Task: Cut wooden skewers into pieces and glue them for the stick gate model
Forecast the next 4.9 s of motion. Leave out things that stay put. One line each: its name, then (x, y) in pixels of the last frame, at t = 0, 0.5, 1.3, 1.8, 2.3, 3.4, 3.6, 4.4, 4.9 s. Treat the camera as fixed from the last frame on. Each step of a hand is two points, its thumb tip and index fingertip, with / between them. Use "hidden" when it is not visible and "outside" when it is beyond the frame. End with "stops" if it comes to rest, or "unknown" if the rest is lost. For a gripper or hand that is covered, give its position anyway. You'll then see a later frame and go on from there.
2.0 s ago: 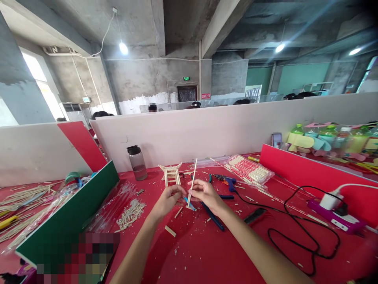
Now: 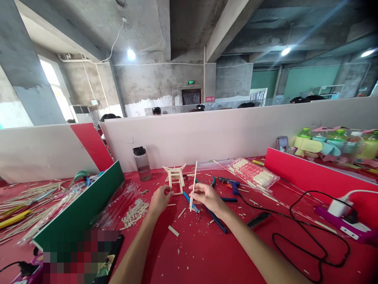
long wooden skewer: (194, 186) (192, 189) (192, 189) (192, 189) (191, 190) (191, 190) (191, 191) (188, 202) (188, 224)
left hand: (172, 192)/(172, 192) (172, 184)/(172, 187) (171, 181)/(172, 181) (171, 180)/(171, 183) (171, 182)/(170, 184) (170, 182)/(169, 184) (170, 182)/(169, 184) (174, 188)/(173, 190) (173, 190)/(173, 193)
right hand: (189, 194)/(189, 190) (189, 198)/(188, 192) (188, 198)/(188, 192) (188, 198)/(188, 192) (188, 198)/(188, 193) (188, 199)/(187, 193) (188, 199)/(187, 194) (188, 213)/(183, 203) (192, 234)/(184, 223)

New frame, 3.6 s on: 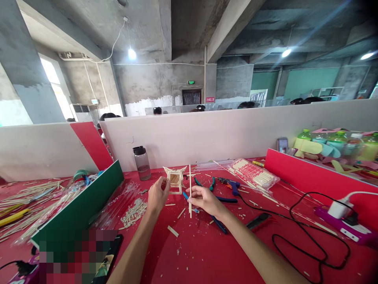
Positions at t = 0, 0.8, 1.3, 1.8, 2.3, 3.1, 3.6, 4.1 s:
long wooden skewer: (191, 191) (188, 202) (188, 224) stops
left hand: (170, 182)/(169, 184) (174, 188)/(173, 190) (173, 190)/(172, 194) (174, 183)/(173, 184) (173, 184)/(173, 186) (171, 185)/(171, 185) (174, 187)/(175, 188) (177, 187)/(175, 189)
right hand: (187, 199)/(187, 194) (187, 213)/(182, 203) (191, 234)/(184, 223) (187, 203)/(183, 200) (170, 179)/(166, 180) (170, 180)/(166, 181) (175, 176)/(169, 176) (174, 177)/(170, 176)

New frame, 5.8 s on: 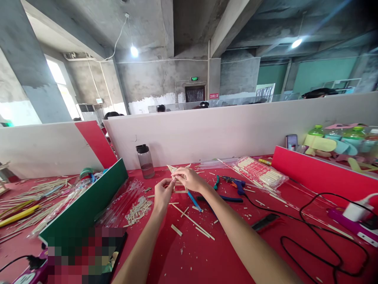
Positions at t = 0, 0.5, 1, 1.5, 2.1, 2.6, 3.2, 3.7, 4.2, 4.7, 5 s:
long wooden skewer: (193, 222) (193, 222) (193, 222) (193, 222) (193, 222) (193, 222) (193, 222) (193, 222) (193, 222) (198, 215) (201, 211)
left hand: (177, 179)/(176, 183) (175, 181)/(173, 187) (170, 184)/(169, 186) (155, 178)/(152, 185) (174, 178)/(177, 185) (174, 182)/(175, 184) (174, 182)/(173, 179) (161, 178)/(160, 176) (176, 200)/(184, 201) (178, 195)/(182, 196) (186, 215)/(190, 217)
right hand: (176, 176)/(170, 176) (175, 177)/(169, 178) (172, 179)/(166, 180) (176, 177)/(170, 177) (182, 170)/(178, 172) (181, 182)/(185, 176) (184, 178)/(186, 176) (196, 184)/(196, 183) (192, 220)/(195, 219) (198, 215)/(200, 220) (202, 210)/(202, 214)

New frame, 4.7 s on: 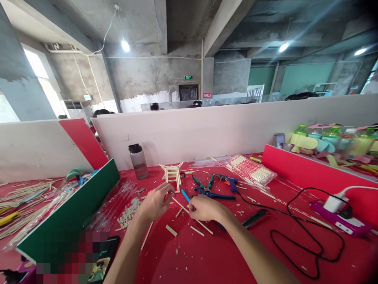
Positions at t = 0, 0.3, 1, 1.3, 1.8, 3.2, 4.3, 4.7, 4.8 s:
long wooden skewer: (192, 215) (195, 211) (194, 177) (191, 179) (190, 176) (188, 177) (185, 175) (178, 174) (178, 173)
short wooden stick piece: hidden hidden (180, 185) (185, 191) (185, 191) (184, 193) (183, 193) hidden hidden
left hand: (172, 196)/(176, 197) (181, 216)/(184, 218) (181, 190)/(182, 190) (187, 195)/(184, 197) (188, 195)/(186, 198) (190, 200)/(185, 200) (189, 197)/(185, 198) (183, 192)/(180, 195) (182, 192)/(179, 194)
right hand: (192, 215)/(194, 220) (196, 210)/(196, 214) (191, 185)/(190, 184) (187, 186)/(186, 182) (185, 188)/(185, 184) (184, 190)/(184, 189) (187, 186)/(185, 184) (201, 178)/(199, 178) (199, 182)/(197, 184)

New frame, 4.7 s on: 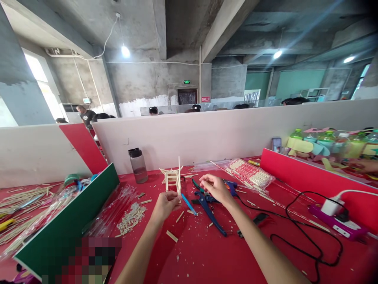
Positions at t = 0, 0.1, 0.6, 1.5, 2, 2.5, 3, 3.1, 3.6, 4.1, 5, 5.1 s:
long wooden skewer: (180, 177) (179, 176) (177, 175) (172, 174) (163, 171) (160, 170) (158, 169) (158, 169) (153, 166) (145, 164) (158, 166) (163, 168)
blue marker pen: (188, 204) (188, 204) (188, 202) (189, 186) (187, 205) (188, 209) (189, 211) (188, 212) (166, 229) (166, 225) (193, 187) (193, 190)
blue marker cap: (195, 213) (195, 213) hidden hidden hidden hidden hidden hidden hidden hidden (192, 200) (194, 202)
left hand: (184, 196)/(181, 199) (183, 195)/(180, 198) (182, 195)/(179, 196) (178, 192)/(175, 195) (170, 188)/(167, 190) (168, 187)/(166, 189) (166, 186)/(163, 187) (166, 186)/(163, 187) (161, 184)/(159, 185) (155, 182)/(153, 182) (167, 185)/(164, 186) (170, 187)/(167, 188)
right hand: (202, 181)/(200, 182) (199, 186)/(198, 187) (189, 210)/(187, 201) (190, 185)/(190, 194) (187, 208)/(189, 204) (192, 213)/(194, 211) (195, 216)/(194, 214) (195, 218)/(194, 217) (171, 233)/(173, 232) (171, 231)/(173, 233) (185, 186)/(182, 195) (187, 188)/(186, 197)

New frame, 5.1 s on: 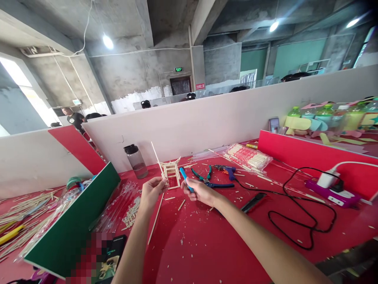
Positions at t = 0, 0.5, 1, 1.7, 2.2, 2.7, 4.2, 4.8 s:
long wooden skewer: (158, 162) (162, 162) (172, 168) (178, 169) stops
blue marker pen: (187, 180) (182, 179) (191, 168) (196, 175) stops
blue marker cap: (192, 191) (192, 198) (192, 205) stops
left hand: (167, 179)/(165, 180) (171, 181)/(169, 182) (179, 184)/(176, 186) (185, 186)/(182, 188) stops
right hand: (184, 178)/(184, 187) (181, 183)/(182, 190) (189, 172)/(188, 178) (184, 180)/(184, 177) stops

